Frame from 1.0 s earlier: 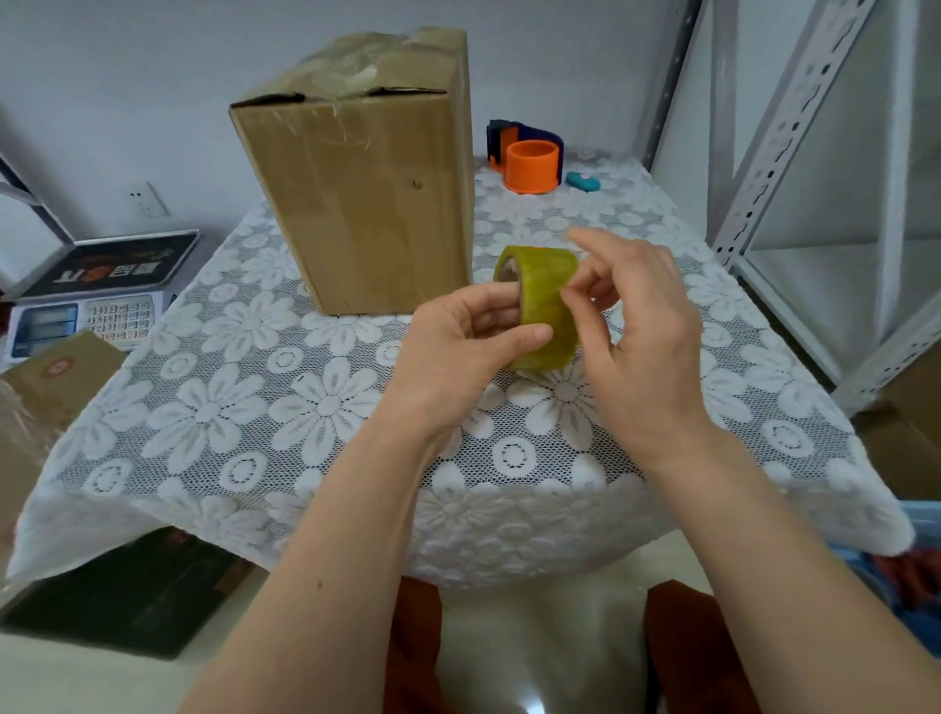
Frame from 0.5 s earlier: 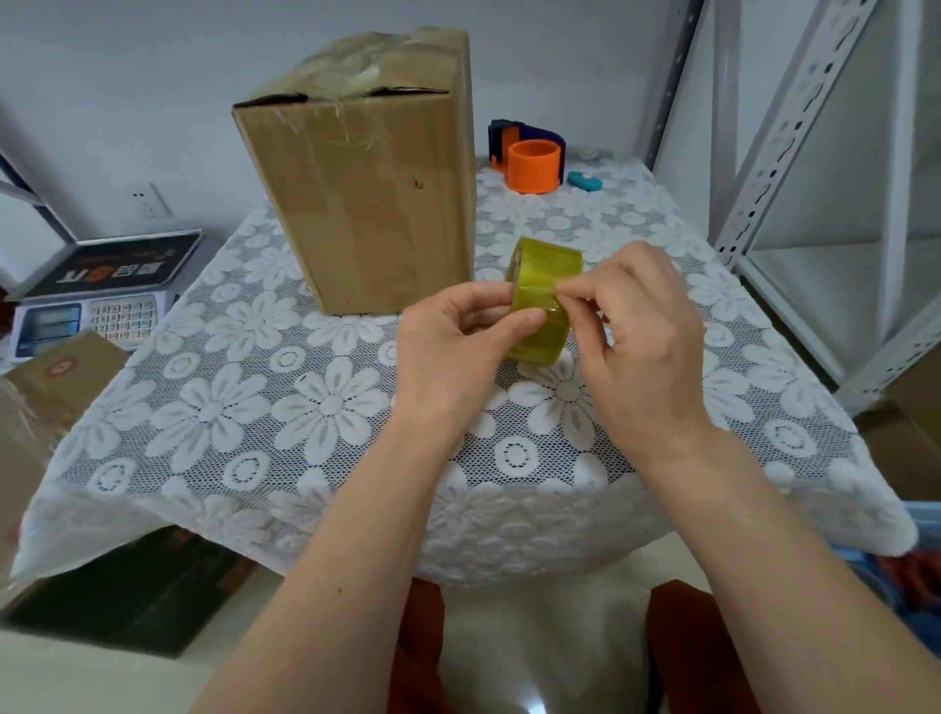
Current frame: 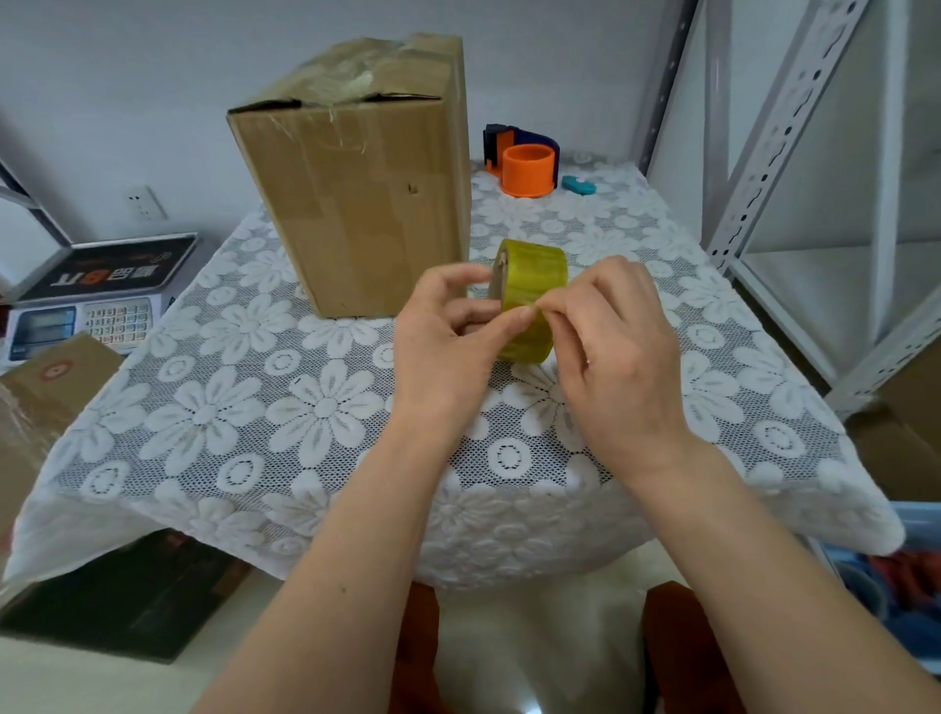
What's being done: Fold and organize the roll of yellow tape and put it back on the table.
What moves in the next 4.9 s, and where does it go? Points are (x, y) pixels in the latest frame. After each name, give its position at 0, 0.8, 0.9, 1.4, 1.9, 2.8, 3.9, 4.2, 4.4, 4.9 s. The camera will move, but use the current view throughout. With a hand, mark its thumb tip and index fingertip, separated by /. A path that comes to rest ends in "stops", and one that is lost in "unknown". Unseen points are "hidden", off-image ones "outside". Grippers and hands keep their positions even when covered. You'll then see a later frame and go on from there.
roll of yellow tape: (529, 299) (518, 300) (518, 300) (518, 301) (519, 304) (516, 317) (506, 316) (509, 312) (504, 313) (511, 305)
left hand: (533, 317)/(496, 278) (524, 313)/(509, 298) (520, 308)/(507, 296) (518, 305)/(509, 303) (516, 311)/(514, 300) (520, 315)/(506, 329) (504, 315)/(480, 313) (516, 319)/(499, 304) (503, 304)/(485, 306) (498, 328)/(505, 304)
right hand: (558, 295)/(553, 310) (550, 297)/(549, 262) (552, 292)/(544, 277) (534, 310)/(537, 279) (538, 297)/(537, 288) (528, 316)/(542, 333) (514, 337)/(529, 339) (521, 331)/(536, 332) (511, 336)/(526, 337) (531, 302)/(536, 316)

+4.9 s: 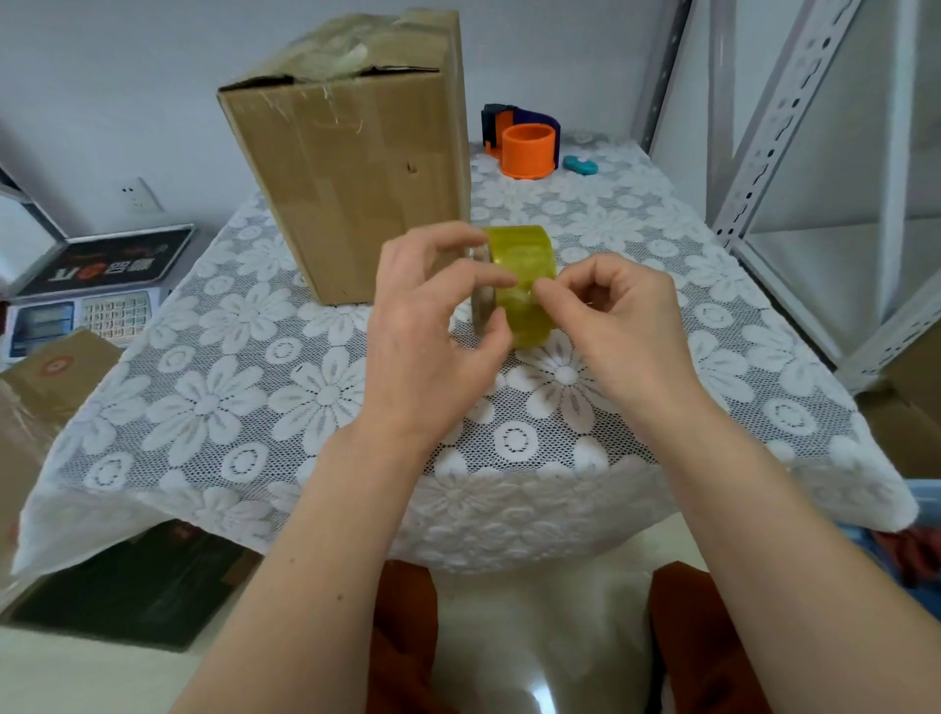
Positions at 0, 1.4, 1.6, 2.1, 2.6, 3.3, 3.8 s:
roll of yellow tape: (515, 286) (522, 286) (525, 286) (526, 286) (524, 285) (582, 268) (630, 140)
left hand: (502, 309)/(508, 285) (516, 276)/(512, 278) (522, 270)/(516, 271) (518, 284)/(504, 287) (512, 278)/(510, 279) (500, 246)/(497, 249) (591, 148)/(562, 134)
right hand: (535, 282)/(541, 296) (540, 282)/(535, 262) (540, 280)/(542, 279) (540, 288)/(546, 279) (540, 257)/(565, 242) (564, 288)/(587, 301) (607, 165)/(621, 156)

